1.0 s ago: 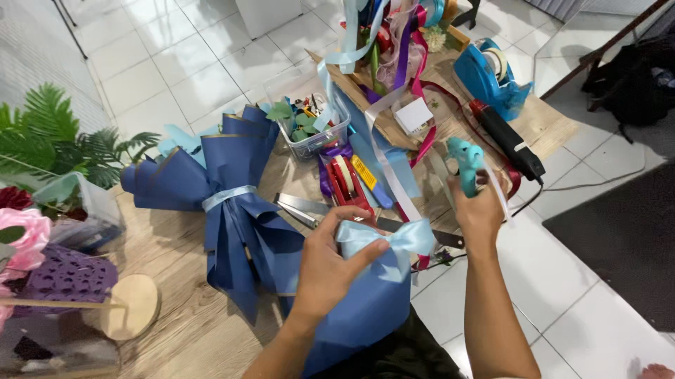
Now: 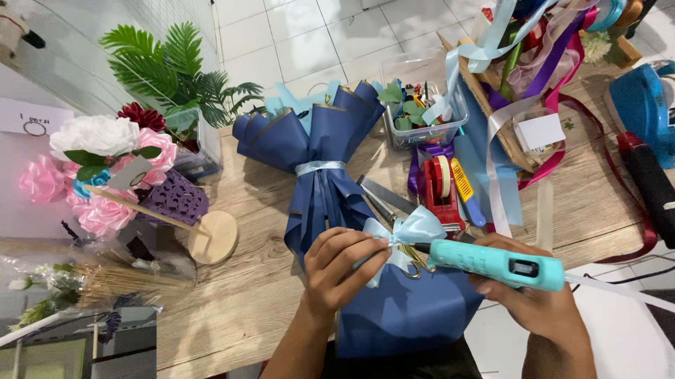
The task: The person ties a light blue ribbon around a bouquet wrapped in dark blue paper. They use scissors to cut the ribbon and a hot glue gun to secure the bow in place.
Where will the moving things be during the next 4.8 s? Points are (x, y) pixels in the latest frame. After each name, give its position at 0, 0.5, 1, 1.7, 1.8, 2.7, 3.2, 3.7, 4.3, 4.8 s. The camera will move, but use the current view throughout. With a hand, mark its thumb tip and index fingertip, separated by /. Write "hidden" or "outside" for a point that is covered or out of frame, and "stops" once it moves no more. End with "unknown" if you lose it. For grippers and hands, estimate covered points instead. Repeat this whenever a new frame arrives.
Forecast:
light blue ribbon bow: (399, 240) (394, 240) (391, 241) (562, 236) (554, 246) (558, 264) (558, 252) (493, 230) (395, 261) (323, 249)
teal hot glue gun: (496, 264) (481, 259) (480, 259) (631, 224) (651, 211) outside (575, 182) stops
left hand: (387, 244)/(389, 251) (385, 247)/(387, 251) (385, 248)/(387, 252) (476, 251)/(474, 248) (489, 259)/(486, 256) (531, 244)/(526, 241) (521, 198)/(533, 202) (463, 192)/(473, 192) (317, 252)/(327, 222) (307, 252)/(299, 241)
right hand: (476, 284)/(471, 281) (463, 276)/(457, 260) (460, 277)/(457, 263) (630, 233)/(600, 226) (639, 212)/(615, 212) outside (560, 193)/(587, 188) (532, 284)/(591, 260) (420, 267)/(431, 257) (341, 249)/(359, 239)

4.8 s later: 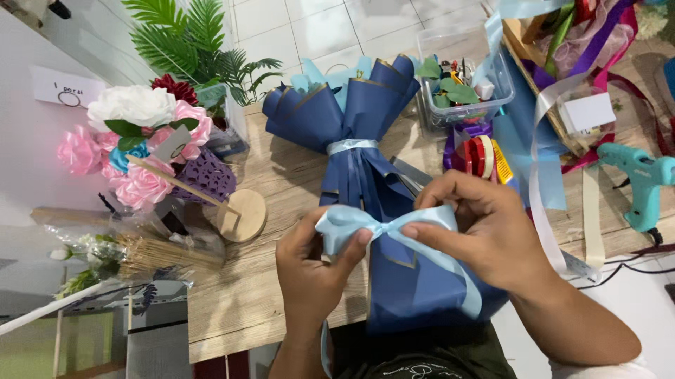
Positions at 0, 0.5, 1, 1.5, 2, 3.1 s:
light blue ribbon bow: (382, 228) (342, 137) (343, 144) (346, 143) stops
left hand: (368, 230)/(356, 220) (327, 134)/(318, 133) (335, 143)/(328, 142) (337, 139)/(330, 140) (342, 178)/(318, 153) (312, 161)/(313, 162)
right hand: (404, 228)/(423, 218) (350, 134)/(366, 128) (349, 139)/(362, 133) (352, 137)/(363, 131) (350, 136)/(368, 96) (394, 122)/(395, 130)

